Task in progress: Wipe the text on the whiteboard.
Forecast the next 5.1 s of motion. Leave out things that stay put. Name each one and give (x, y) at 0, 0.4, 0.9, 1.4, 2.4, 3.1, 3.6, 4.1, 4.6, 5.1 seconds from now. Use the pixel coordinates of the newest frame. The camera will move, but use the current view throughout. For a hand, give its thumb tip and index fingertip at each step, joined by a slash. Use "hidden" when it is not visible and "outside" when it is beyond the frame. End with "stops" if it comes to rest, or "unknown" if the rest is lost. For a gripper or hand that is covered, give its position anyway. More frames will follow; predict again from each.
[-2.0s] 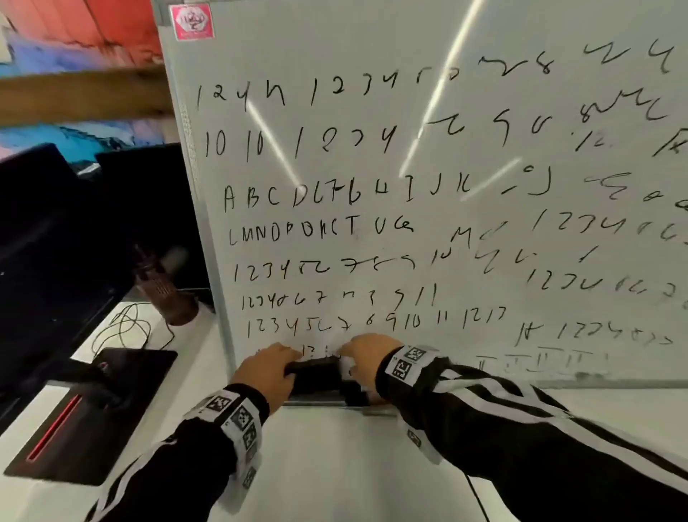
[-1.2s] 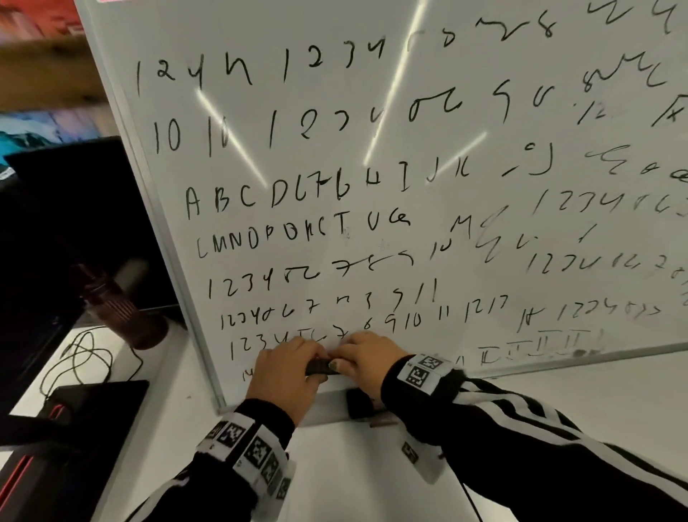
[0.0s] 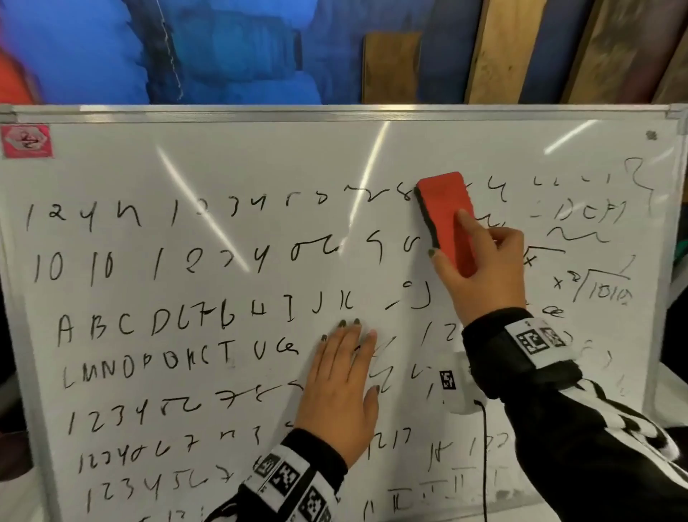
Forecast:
red whiteboard eraser with black felt: (448, 221) (427, 217) (427, 219) (422, 223) (445, 207) (406, 229) (380, 232) (353, 219) (316, 234) (312, 231)
left hand: (372, 389)/(369, 335) (378, 373)/(365, 324) (374, 419)/(362, 327) (369, 415)/(362, 325) (371, 419)/(362, 328) (371, 423)/(363, 330) (366, 426)/(357, 334) (300, 516)/(305, 407) (272, 499)/(278, 395) (269, 499)/(280, 393)
right hand: (436, 249)/(465, 209) (417, 252)/(440, 203) (422, 251)/(438, 204) (419, 257)/(434, 208) (445, 242)/(451, 197) (419, 261)/(417, 217) (394, 264)/(386, 220) (368, 251)/(358, 209) (337, 264)/(320, 224) (331, 261)/(314, 222)

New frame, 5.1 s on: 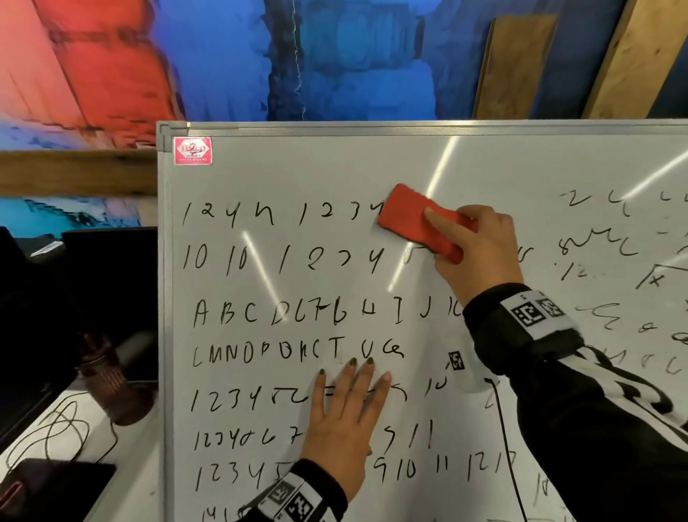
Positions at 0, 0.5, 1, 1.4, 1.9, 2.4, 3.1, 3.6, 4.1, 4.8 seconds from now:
red whiteboard eraser with black felt: (424, 222) (436, 203) (421, 207) (434, 255) (459, 309) (419, 279) (460, 266) (506, 273) (470, 295) (536, 285)
left hand: (365, 477)/(377, 379) (365, 479)/(375, 380) (368, 481)/(374, 381) (369, 484)/(374, 383) (367, 480)/(377, 382) (367, 481)/(375, 386) (369, 485)/(373, 386) (368, 489)/(375, 388) (374, 490)/(383, 385) (437, 204)/(434, 155)
right hand: (440, 254)/(428, 213) (449, 236)/(441, 193) (432, 242)/(428, 198) (441, 291)/(439, 248) (464, 347)/(465, 296) (424, 315)/(426, 265) (453, 301)/(471, 249) (494, 306)/(523, 258) (465, 333)/(482, 280) (521, 317)/(554, 266)

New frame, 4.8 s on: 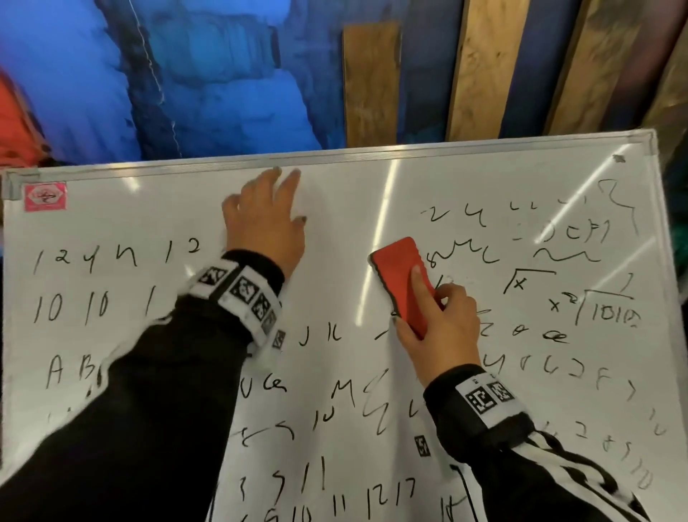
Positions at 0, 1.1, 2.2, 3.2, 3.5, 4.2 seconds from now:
red whiteboard eraser with black felt: (405, 284) (441, 264) (511, 221) (521, 209) (478, 210) (536, 217)
left hand: (301, 213)/(291, 164) (283, 113)/(283, 120) (271, 45)/(275, 60) (332, 77)/(294, 58) (331, 84)/(294, 57) (432, 114)/(401, 39)
right hand: (395, 317)/(419, 265) (432, 302)/(455, 250) (490, 267)/(521, 193) (501, 251)/(534, 181) (468, 254)/(488, 185) (512, 253)/(558, 186)

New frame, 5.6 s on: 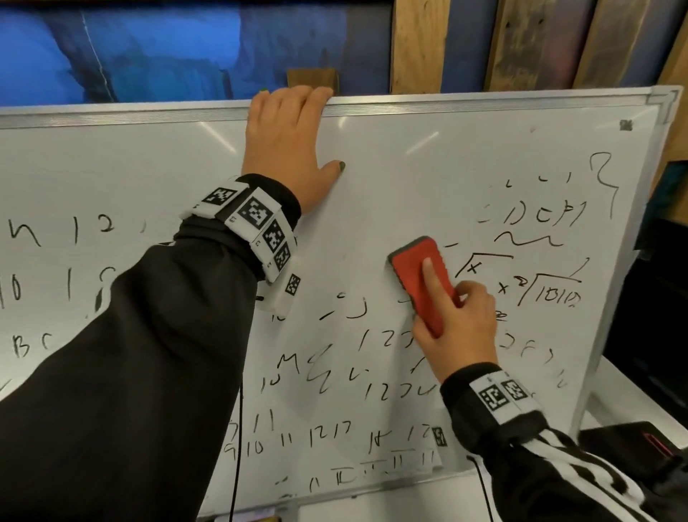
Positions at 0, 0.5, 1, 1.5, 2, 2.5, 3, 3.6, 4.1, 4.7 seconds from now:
red whiteboard eraser with black felt: (424, 284) (433, 288) (420, 302) (469, 275) (507, 234) (534, 214) (502, 238) (492, 298) (491, 227) (538, 186)
left hand: (343, 160)/(325, 95) (340, 159)/(324, 93) (340, 159)/(324, 94) (347, 152)/(326, 95) (345, 134)/(326, 95) (432, 122)/(394, 98) (420, 138)/(398, 97) (421, 139)/(398, 98) (424, 139)/(399, 97) (423, 140)/(402, 94)
right hand: (413, 318)/(429, 260) (414, 318)/(444, 262) (407, 334)/(430, 275) (449, 301)/(486, 248) (476, 258)/(526, 206) (501, 239)/(553, 184) (479, 268)/(519, 209) (463, 324)/(509, 272) (466, 253)/(514, 195) (506, 213)/(561, 157)

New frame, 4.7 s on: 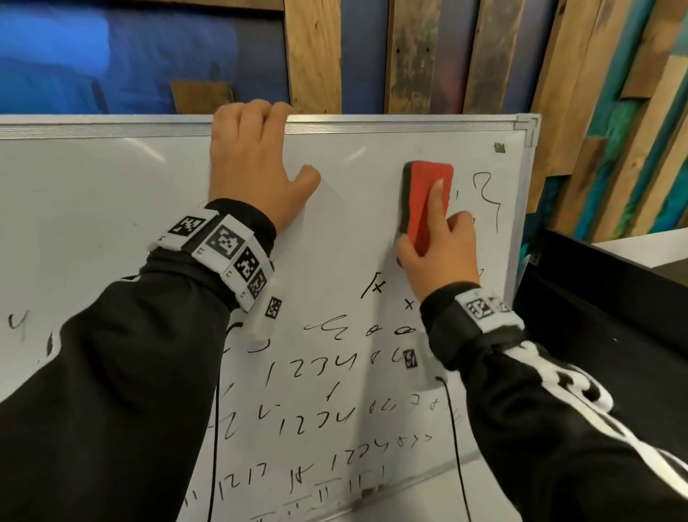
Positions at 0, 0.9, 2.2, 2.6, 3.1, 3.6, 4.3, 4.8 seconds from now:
red whiteboard eraser with black felt: (427, 206) (458, 245) (465, 260) (414, 303) (409, 297) (376, 331) (273, 367) (229, 340)
left hand: (308, 162)/(285, 114) (308, 161)/(288, 117) (300, 162)/(284, 113) (301, 170)/(284, 114) (301, 168)/(284, 114) (292, 161)/(283, 113) (209, 127)/(189, 119) (53, 151)/(49, 116)
right hand: (401, 232)/(443, 178) (434, 262)/(475, 217) (442, 277)/(482, 230) (395, 329)/(426, 275) (385, 323)/(424, 271) (354, 359)/(384, 301) (269, 411)/(275, 341) (219, 386)/(228, 315)

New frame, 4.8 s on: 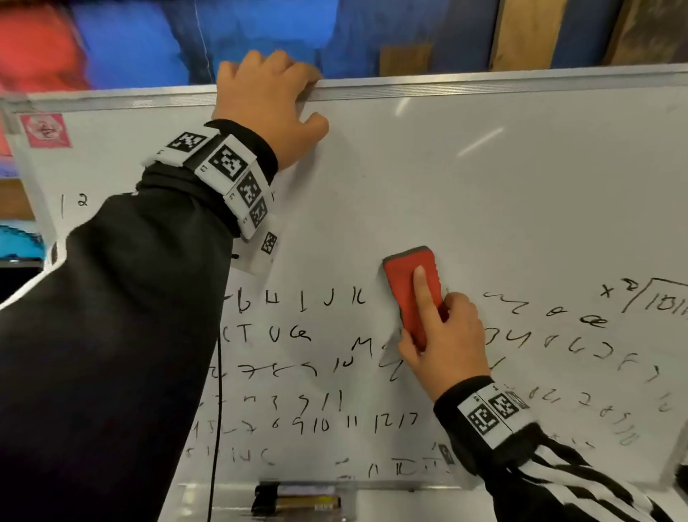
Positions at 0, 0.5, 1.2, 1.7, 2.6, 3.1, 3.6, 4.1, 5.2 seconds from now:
red whiteboard eraser with black felt: (415, 294) (294, 276) (275, 293) (250, 220) (244, 243) (270, 276) (249, 267) (197, 280) (195, 258)
left hand: (318, 109)/(312, 79) (212, 119)/(209, 86) (214, 128)/(210, 78) (144, 100)/(162, 90) (136, 118)/(150, 88) (139, 119)/(149, 87) (140, 120)/(147, 86) stops
right hand: (399, 334)/(419, 270) (324, 310)/(293, 257) (304, 327)/(265, 273) (260, 263)/(250, 200) (238, 286)/(245, 221) (288, 318)/(265, 254) (264, 314)/(247, 252) (217, 322)/(195, 264) (213, 303)/(193, 241)

